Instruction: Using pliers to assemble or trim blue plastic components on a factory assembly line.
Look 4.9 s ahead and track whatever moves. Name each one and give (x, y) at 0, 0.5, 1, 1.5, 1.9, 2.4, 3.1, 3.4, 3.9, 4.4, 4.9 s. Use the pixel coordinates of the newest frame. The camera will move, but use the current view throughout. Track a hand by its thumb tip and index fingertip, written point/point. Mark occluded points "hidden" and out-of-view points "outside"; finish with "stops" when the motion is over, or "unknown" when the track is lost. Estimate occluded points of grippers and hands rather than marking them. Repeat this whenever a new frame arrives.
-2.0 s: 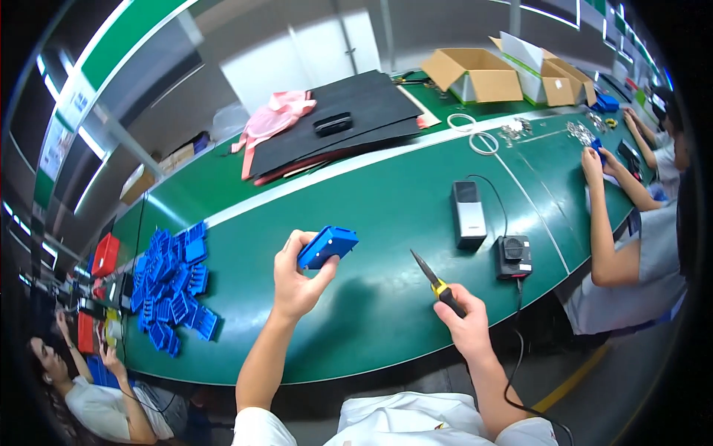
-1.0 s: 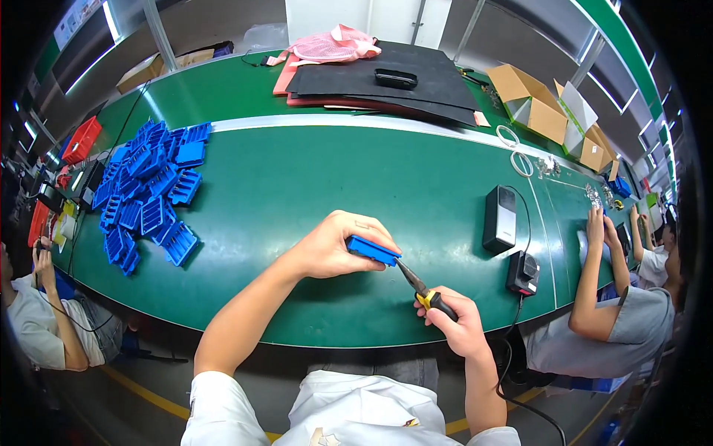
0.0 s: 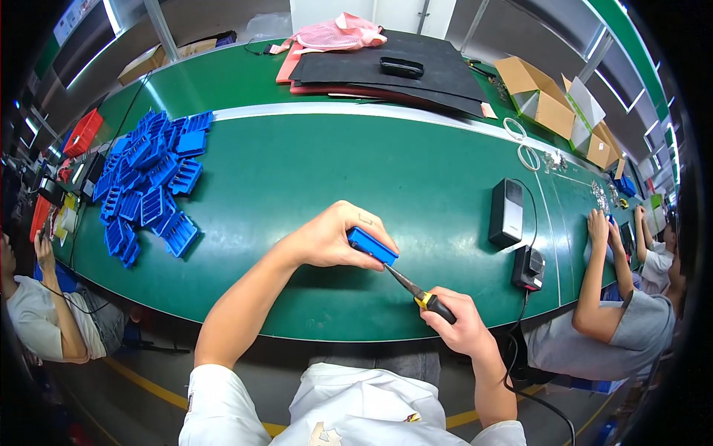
blue plastic battery holder: (372, 246) (370, 238) (382, 233) (383, 233) (384, 234) (387, 237) (387, 239) (390, 242) (374, 229) (394, 377) (386, 352)
yellow and black needle-nose pliers: (424, 299) (420, 304) (412, 292) (412, 292) (409, 297) (400, 305) (401, 305) (403, 306) (463, 273) (454, 241) (454, 241)
left hand: (378, 272)/(393, 252) (378, 263)/(388, 244) (391, 245)/(405, 221) (393, 243)/(405, 220) (395, 243)/(405, 222) (396, 240)/(405, 220) (397, 243)/(406, 221) (401, 250)/(410, 227) (381, 226)/(385, 196) (389, 380)/(401, 356) (374, 358)/(372, 344)
right hand: (423, 316)/(430, 311) (425, 323)/(425, 318) (413, 312)/(407, 304) (412, 312)/(407, 304) (406, 318)/(404, 318) (403, 328)/(397, 317) (400, 327)/(402, 323) (400, 329)/(404, 327) (443, 300)/(459, 284) (403, 368)/(405, 354) (392, 356)/(391, 342)

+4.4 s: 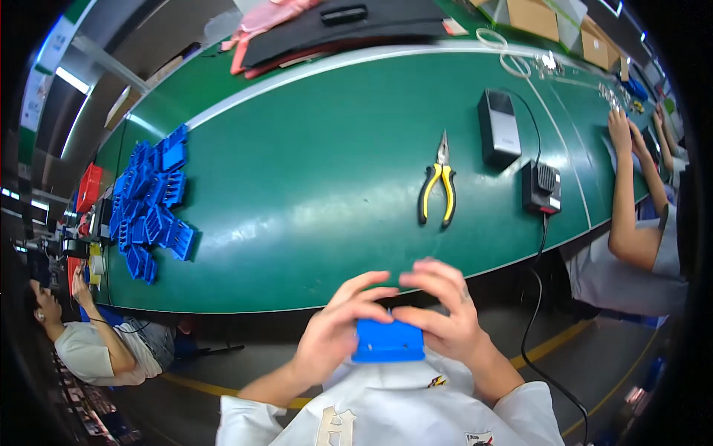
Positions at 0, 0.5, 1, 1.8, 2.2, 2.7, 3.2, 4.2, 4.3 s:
blue plastic battery holder: (389, 340) (401, 309) (402, 313) (402, 318) (404, 319) (405, 328) (407, 344) (393, 314) (394, 315)
left hand: (378, 344)/(390, 315) (392, 317)/(388, 302) (399, 319)/(387, 295) (387, 327)/(398, 313) (390, 315)/(399, 312) (395, 325)/(399, 313) (398, 355)/(396, 336) (390, 322)/(362, 294) (392, 322)/(366, 293)
right hand: (406, 327)/(399, 312) (404, 313)/(403, 298) (407, 323)/(400, 296) (406, 319)/(400, 306) (411, 314)/(403, 305) (420, 316)/(407, 319) (462, 313)/(427, 300) (393, 325)/(392, 299) (394, 325)/(393, 299)

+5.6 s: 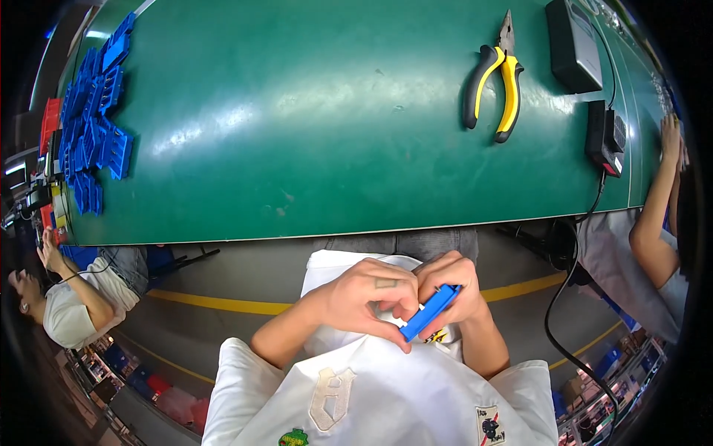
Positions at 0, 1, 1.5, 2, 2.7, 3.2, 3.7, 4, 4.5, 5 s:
blue plastic battery holder: (430, 312) (432, 308) (443, 296) (415, 245) (413, 257) (413, 259) (413, 255) (412, 254) (404, 252) (412, 247)
left hand: (407, 351)/(405, 318) (410, 350)/(410, 315) (413, 328)/(410, 289) (389, 246)/(379, 227) (403, 264)/(391, 230) (396, 274)/(394, 230) (396, 257)/(392, 226) (394, 255)/(392, 228) (394, 267)/(386, 227) (385, 268)/(404, 233)
right hand: (415, 338)/(426, 308) (417, 336)/(427, 306) (417, 325)/(426, 288) (429, 276)/(423, 219) (405, 285)/(423, 221) (407, 291)/(421, 227) (407, 284)/(418, 222) (403, 280)/(414, 223) (411, 281)/(403, 229) (414, 257)/(405, 238)

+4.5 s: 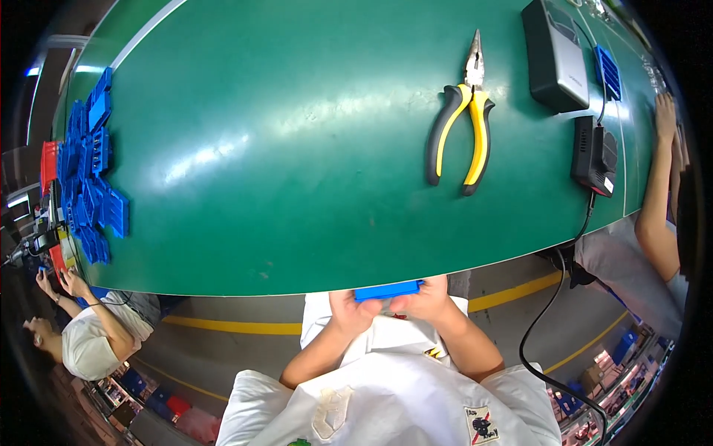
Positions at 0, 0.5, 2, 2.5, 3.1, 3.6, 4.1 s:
blue plastic battery holder: (388, 291) (396, 310) (393, 298) (388, 278) (390, 284) (387, 294) (389, 316)
left hand: (378, 307)/(371, 266) (367, 312)/(388, 272) (372, 308)/(385, 268) (368, 316)/(387, 288) (371, 338)/(383, 305) (366, 318)/(385, 324) (376, 310)/(387, 269)
right hand: (394, 320)/(386, 268) (396, 299)/(389, 277) (395, 301)/(394, 272) (397, 307)/(393, 293) (394, 326)/(392, 315) (398, 316)/(395, 324) (393, 299)/(386, 278)

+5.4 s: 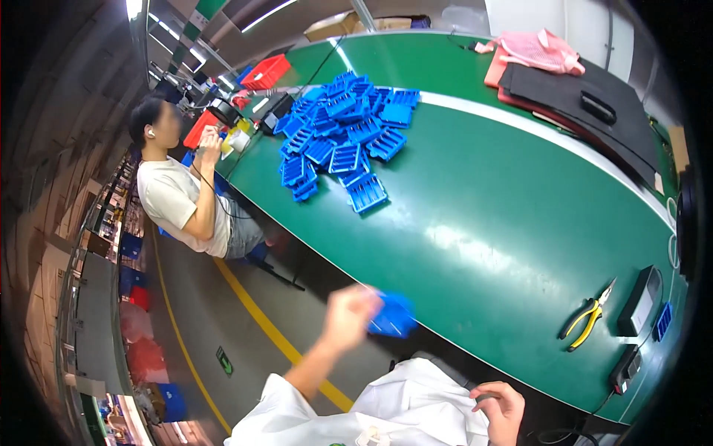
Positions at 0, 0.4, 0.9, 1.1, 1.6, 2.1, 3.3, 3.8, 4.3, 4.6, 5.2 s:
blue plastic battery holder: (389, 314) (274, 154) stops
yellow and black needle-nose pliers: (594, 309) (594, 309) (594, 309) (594, 309) (594, 309) (593, 311) (543, 324) (550, 328) (545, 325) stops
blue plastic battery holder: (663, 321) (663, 321) (663, 321) (663, 321) (666, 299) hidden (540, 251) (540, 250) (538, 232) (533, 238) (540, 252)
left hand: (377, 296)/(381, 298) (252, 184)/(259, 187) (366, 179)/(375, 178) (570, 293)/(579, 290) (654, 330)/(663, 323) unknown
right hand: (485, 399)/(481, 390) (556, 371)/(549, 371) (555, 332)/(578, 335) (562, 327)/(584, 325) (553, 322)/(576, 305) (546, 313)/(570, 305) (533, 336)/(528, 325) (540, 342)/(528, 341) (531, 339)/(525, 337) (529, 336)/(523, 334) (529, 334)/(524, 329)

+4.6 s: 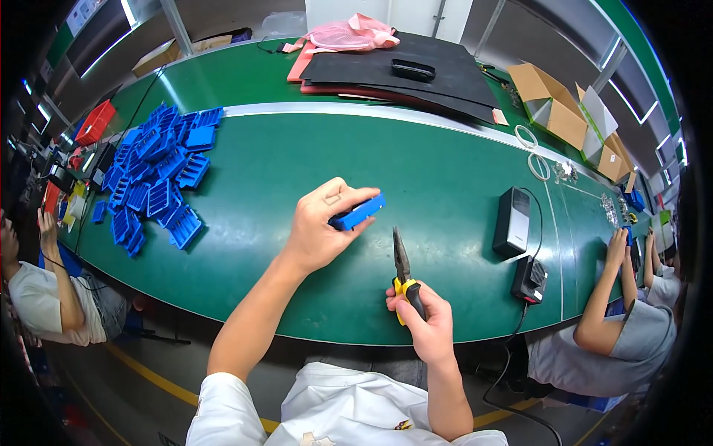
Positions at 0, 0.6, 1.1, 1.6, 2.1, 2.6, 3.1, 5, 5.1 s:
yellow and black needle-nose pliers: (404, 285) (404, 285) (406, 289) (397, 300) (394, 296) (394, 297) (395, 298) (409, 301) (408, 301)
blue plastic battery holder: (359, 212) (371, 222) (373, 224) (359, 223) (371, 234) (372, 235) stops
left hand: (365, 220)/(374, 192) (383, 231)/(391, 211) (384, 232)/(389, 214) (373, 228)/(378, 208) (377, 240)/(390, 220) (374, 236)/(392, 218) (378, 237)/(392, 219) (380, 243)/(389, 226) (382, 246)/(393, 229)
right hand: (400, 303)/(394, 303) (399, 301)/(393, 299) (399, 302)/(397, 307) (395, 320)/(389, 321) (390, 314)/(385, 314) (388, 315)/(386, 310) (389, 313)/(390, 316) (404, 320)/(399, 318) (399, 321)/(396, 316)

